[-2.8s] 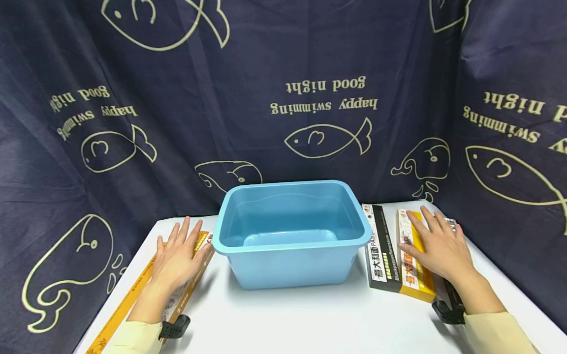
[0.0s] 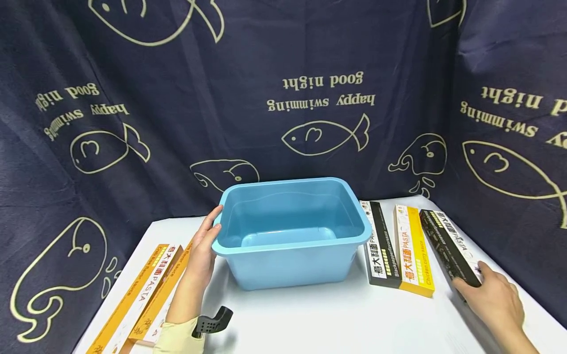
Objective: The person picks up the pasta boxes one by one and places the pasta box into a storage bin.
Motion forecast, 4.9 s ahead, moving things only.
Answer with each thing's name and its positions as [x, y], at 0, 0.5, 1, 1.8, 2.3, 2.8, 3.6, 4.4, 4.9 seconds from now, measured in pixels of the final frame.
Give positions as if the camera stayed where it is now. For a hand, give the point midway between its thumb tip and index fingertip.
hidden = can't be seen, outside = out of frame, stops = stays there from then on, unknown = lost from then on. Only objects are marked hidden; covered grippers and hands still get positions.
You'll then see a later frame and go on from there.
black pasta box: [451, 249] [455, 231] [442, 209] [401, 192] [370, 193] [347, 199] [314, 209] [298, 215] [301, 218]
right hand: [475, 271] [481, 253] [470, 231] [438, 209] [409, 205] [384, 203] [345, 206] [322, 207] [323, 209]

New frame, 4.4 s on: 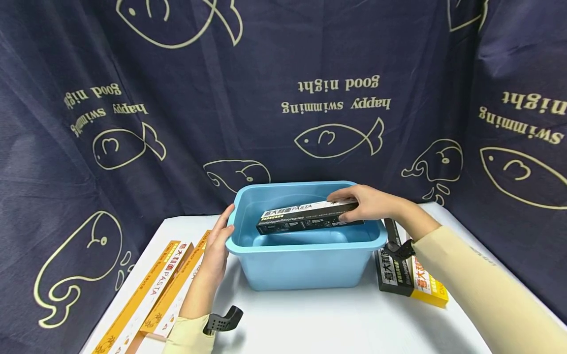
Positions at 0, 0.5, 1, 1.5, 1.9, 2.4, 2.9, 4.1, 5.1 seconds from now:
black pasta box: [309, 216] [312, 219] [311, 221] [312, 222] [307, 221] [301, 223] [302, 224] [302, 237] [302, 237]
right hand: [334, 209] [335, 212] [332, 208] [328, 209] [325, 205] [323, 209] [324, 212] [346, 182] [405, 204]

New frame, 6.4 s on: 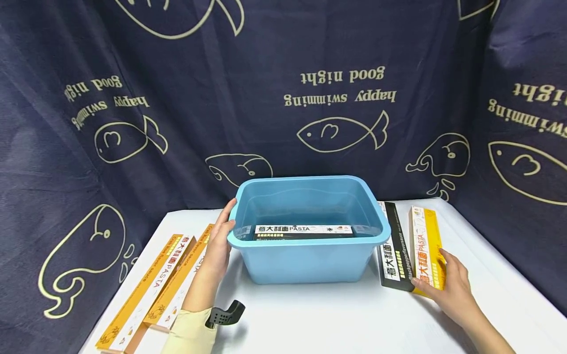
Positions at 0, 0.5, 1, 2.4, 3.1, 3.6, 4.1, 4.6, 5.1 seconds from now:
yellow pasta box: [427, 250] [427, 249] [428, 248] [438, 247] [449, 244] [454, 242] [457, 227] [462, 203] [444, 190]
right hand: [432, 266] [431, 272] [418, 275] [462, 277] [487, 268] [496, 258] [501, 241] [519, 215] [507, 196]

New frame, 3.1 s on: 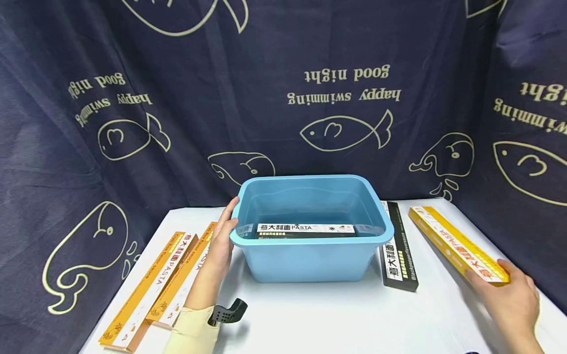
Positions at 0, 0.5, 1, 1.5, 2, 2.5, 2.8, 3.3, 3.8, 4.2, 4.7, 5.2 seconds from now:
yellow pasta box: [454, 245] [458, 242] [462, 228] [468, 203] [450, 188] [423, 183] [404, 179] [379, 174] [363, 173] [345, 175] [325, 182] [309, 182]
right hand: [491, 269] [501, 260] [506, 242] [525, 216] [513, 197] [489, 187] [464, 180] [433, 168] [413, 161] [393, 158] [364, 161] [344, 159]

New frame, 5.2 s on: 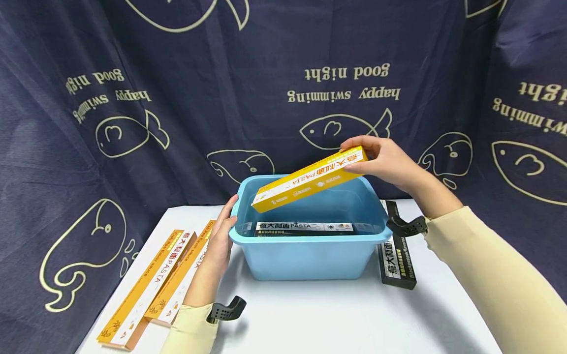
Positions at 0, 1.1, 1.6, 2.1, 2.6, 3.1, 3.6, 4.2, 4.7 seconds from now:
yellow pasta box: [309, 180] [299, 194] [296, 199] [302, 202] [307, 204] [306, 223] stops
right hand: [344, 158] [324, 173] [320, 178] [329, 180] [335, 179] [342, 170] [364, 161] [391, 175] [402, 192]

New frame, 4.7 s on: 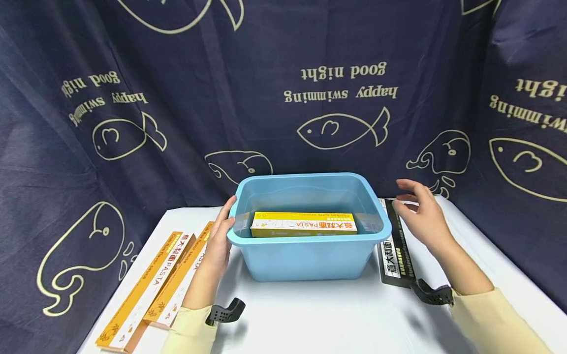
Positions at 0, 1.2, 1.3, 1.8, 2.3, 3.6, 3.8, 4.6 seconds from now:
black pasta box: [392, 241] [392, 241] [392, 241] [392, 241] [392, 239] [401, 237] [407, 237] [425, 235]
right hand: [400, 191] [411, 244] [410, 248] [405, 262] [402, 265] [421, 267] [429, 262] [452, 249]

